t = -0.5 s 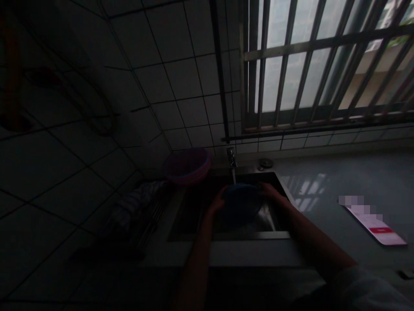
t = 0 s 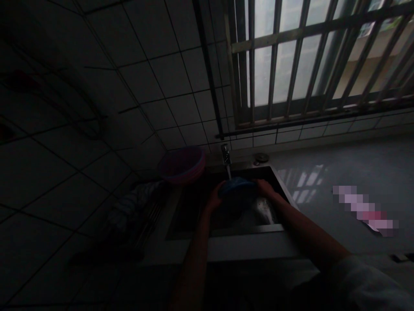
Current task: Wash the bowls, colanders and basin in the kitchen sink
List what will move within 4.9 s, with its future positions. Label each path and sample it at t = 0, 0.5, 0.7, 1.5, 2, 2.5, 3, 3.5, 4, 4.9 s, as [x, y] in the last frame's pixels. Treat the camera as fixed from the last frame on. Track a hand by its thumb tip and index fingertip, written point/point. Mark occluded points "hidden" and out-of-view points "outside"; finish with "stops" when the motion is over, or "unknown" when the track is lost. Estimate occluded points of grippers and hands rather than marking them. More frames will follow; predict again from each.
translucent blue plastic basin: [238, 196] [237, 197] [237, 197] [229, 200] [226, 199] [240, 195] [239, 195] [216, 204] stops
left hand: [229, 196]/[226, 182] [228, 198]/[227, 182] [227, 198]/[226, 183] [214, 200]/[218, 183] [213, 198]/[215, 182] [230, 200]/[226, 181] [232, 203]/[224, 180] [210, 190]/[204, 188] [212, 189]/[206, 187] unknown
right hand: [254, 187]/[250, 183] [253, 190]/[248, 185] [252, 191]/[248, 186] [248, 195]/[242, 188] [246, 194]/[241, 189] [257, 183]/[253, 178] [256, 183]/[251, 177] [232, 185]/[232, 183] [223, 180]/[222, 182] [229, 164]/[227, 151]

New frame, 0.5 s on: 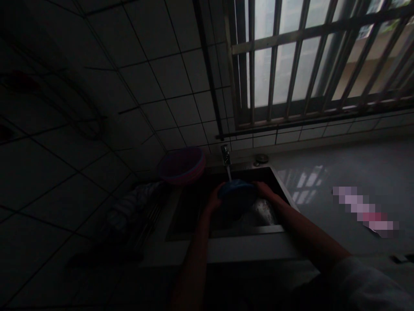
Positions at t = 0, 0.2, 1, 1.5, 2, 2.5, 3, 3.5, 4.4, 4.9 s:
translucent blue plastic basin: [237, 198] [237, 198] [229, 200] [226, 199] [240, 195] [239, 196] [216, 205] stops
green dish sponge: hidden hidden hidden hidden hidden hidden [235, 180] [230, 183] [240, 180] [246, 178]
left hand: [228, 198]/[227, 183] [227, 199]/[226, 183] [214, 200]/[218, 183] [213, 198]/[215, 182] [230, 200]/[226, 181] [232, 203]/[224, 180] [210, 190]/[204, 188] [212, 189]/[206, 187] unknown
right hand: [253, 190]/[248, 185] [252, 191]/[248, 186] [248, 196]/[242, 188] [246, 194]/[241, 189] [257, 184]/[253, 179] [256, 183]/[251, 177] [232, 185]/[232, 184] [223, 180]/[222, 182] [229, 164]/[227, 151] [247, 176]/[247, 176]

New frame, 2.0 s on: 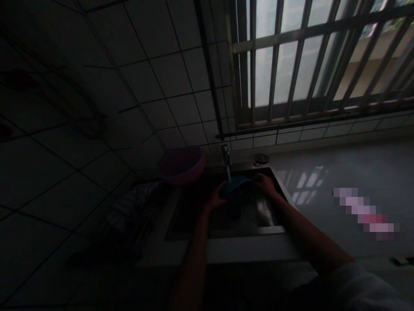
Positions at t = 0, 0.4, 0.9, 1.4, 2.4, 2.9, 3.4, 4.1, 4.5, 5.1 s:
translucent blue plastic basin: [239, 195] [238, 196] [216, 204] [216, 202] [216, 202] [217, 203] [219, 202] stops
green dish sponge: hidden hidden [235, 179] [230, 183] [240, 180] [246, 178] [252, 178] [250, 179] hidden hidden
left hand: [229, 200]/[226, 181] [232, 203]/[224, 180] [210, 190]/[204, 188] [212, 189]/[205, 187] unknown
right hand: [256, 184]/[253, 179] [256, 183]/[251, 177] [232, 185]/[232, 183] [222, 180]/[222, 182] [229, 164]/[227, 151] [247, 177]/[247, 176] [253, 173]/[252, 171] [247, 169]/[249, 178] unknown

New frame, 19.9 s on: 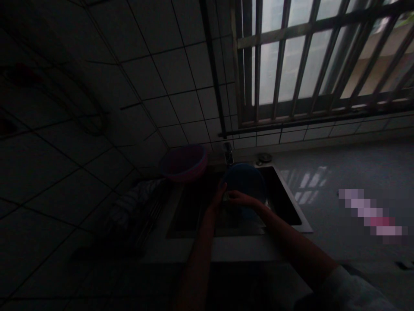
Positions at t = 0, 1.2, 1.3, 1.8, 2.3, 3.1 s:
green dish sponge: [226, 198] [228, 185] [232, 179] [227, 185] [224, 196] [236, 179]
right hand: [225, 203]/[224, 202] [229, 185]/[229, 187] [233, 180]/[231, 182] [230, 187]/[231, 189] [225, 195]/[225, 196] [233, 180]/[231, 180]

